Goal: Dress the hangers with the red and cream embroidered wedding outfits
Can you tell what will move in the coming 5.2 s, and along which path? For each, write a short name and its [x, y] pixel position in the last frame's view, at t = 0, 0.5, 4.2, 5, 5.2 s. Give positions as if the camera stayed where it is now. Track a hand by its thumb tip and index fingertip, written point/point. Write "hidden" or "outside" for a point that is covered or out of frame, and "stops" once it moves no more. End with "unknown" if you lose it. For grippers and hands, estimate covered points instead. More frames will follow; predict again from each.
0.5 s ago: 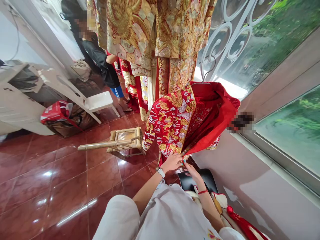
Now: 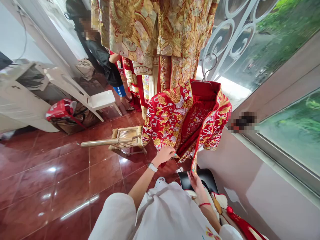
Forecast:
red embroidered jacket: [186, 121] [190, 112] hidden hidden hidden
red embroidered pleated skirt: [190, 130] [190, 130] hidden [182, 123] [182, 123]
left hand: [174, 154]/[174, 157] [176, 128]/[172, 117] unknown

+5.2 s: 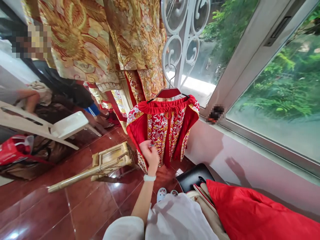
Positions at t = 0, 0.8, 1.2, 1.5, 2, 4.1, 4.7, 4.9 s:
red embroidered pleated skirt: [162, 130] [167, 130] [168, 130] [167, 131] [166, 129] [169, 127] [166, 123] [166, 126]
left hand: [149, 145]/[148, 139] [169, 180]/[172, 181] [164, 182]/[166, 175] [153, 172]/[154, 168] [163, 131]/[162, 122] [170, 130]/[175, 130] [152, 125]/[148, 122] [143, 112]/[140, 103]

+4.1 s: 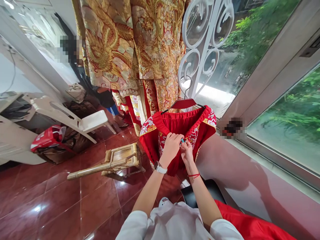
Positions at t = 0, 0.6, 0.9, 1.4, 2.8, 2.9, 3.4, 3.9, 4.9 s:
red embroidered pleated skirt: [179, 137] [176, 135] [177, 136] [174, 158] [191, 221] [192, 217] [199, 203] [195, 194] [211, 194]
left hand: [180, 140]/[185, 140] [162, 133]/[158, 129] [154, 118]/[153, 109] [143, 143]/[149, 140] [165, 198]/[166, 182] [167, 196]/[171, 190] [169, 200]/[175, 196] [149, 192]/[153, 191] [172, 166]/[172, 162]
right hand: [181, 142]/[183, 144] [193, 137]/[203, 135] [204, 118]/[209, 110] [205, 145]/[202, 145] [224, 233]/[212, 213] [224, 232]/[213, 211] [227, 216]/[216, 199] [244, 194]/[240, 175] [248, 200]/[248, 174]

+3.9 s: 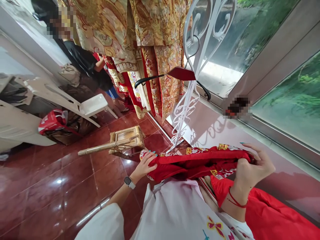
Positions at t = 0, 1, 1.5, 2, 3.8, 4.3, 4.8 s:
red embroidered pleated skirt: [195, 164] [210, 163] [203, 156] [176, 140] [182, 122] [189, 126] [195, 118]
left hand: [153, 165]/[156, 164] [173, 144]/[173, 141] [163, 142]/[165, 143] unknown
right hand: [241, 161]/[240, 145] [248, 160]/[252, 137] [245, 144]/[250, 114] [213, 113]/[217, 92] [229, 107]/[227, 99] [234, 107]/[237, 94] [242, 70]/[230, 72]

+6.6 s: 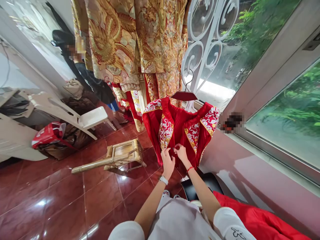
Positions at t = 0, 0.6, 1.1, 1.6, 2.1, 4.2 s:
red embroidered pleated skirt: [180, 132] [179, 134] [177, 138] [178, 139] [178, 138] [176, 142]
left hand: [171, 158]/[172, 150] [174, 172]/[178, 173] [173, 162]/[177, 154] [158, 147]/[166, 140] [176, 167]/[178, 167] [177, 163]/[177, 163]
right hand: [172, 148]/[175, 149] [178, 169]/[178, 164] [180, 162]/[179, 151] [181, 165]/[180, 154] [179, 165]/[179, 155] [215, 117]/[222, 113]

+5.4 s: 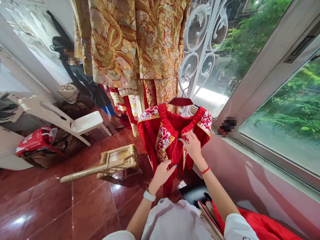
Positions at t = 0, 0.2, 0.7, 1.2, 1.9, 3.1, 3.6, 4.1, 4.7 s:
red embroidered pleated skirt: [175, 139] [175, 139] [179, 136] [178, 138] [176, 136] [177, 143] [171, 149] [175, 143] [176, 140]
left hand: [175, 164]/[173, 167] [150, 128]/[151, 128] [152, 104]/[151, 107] [147, 108]/[147, 107] [178, 135]/[176, 133] unknown
right hand: [183, 137]/[182, 136] [198, 122]/[209, 111] [214, 115]/[208, 114] [208, 123]/[204, 110] [209, 129]/[209, 114] [166, 126]/[171, 131] [166, 130]/[173, 135] [169, 129]/[175, 135] [169, 135]/[174, 142]

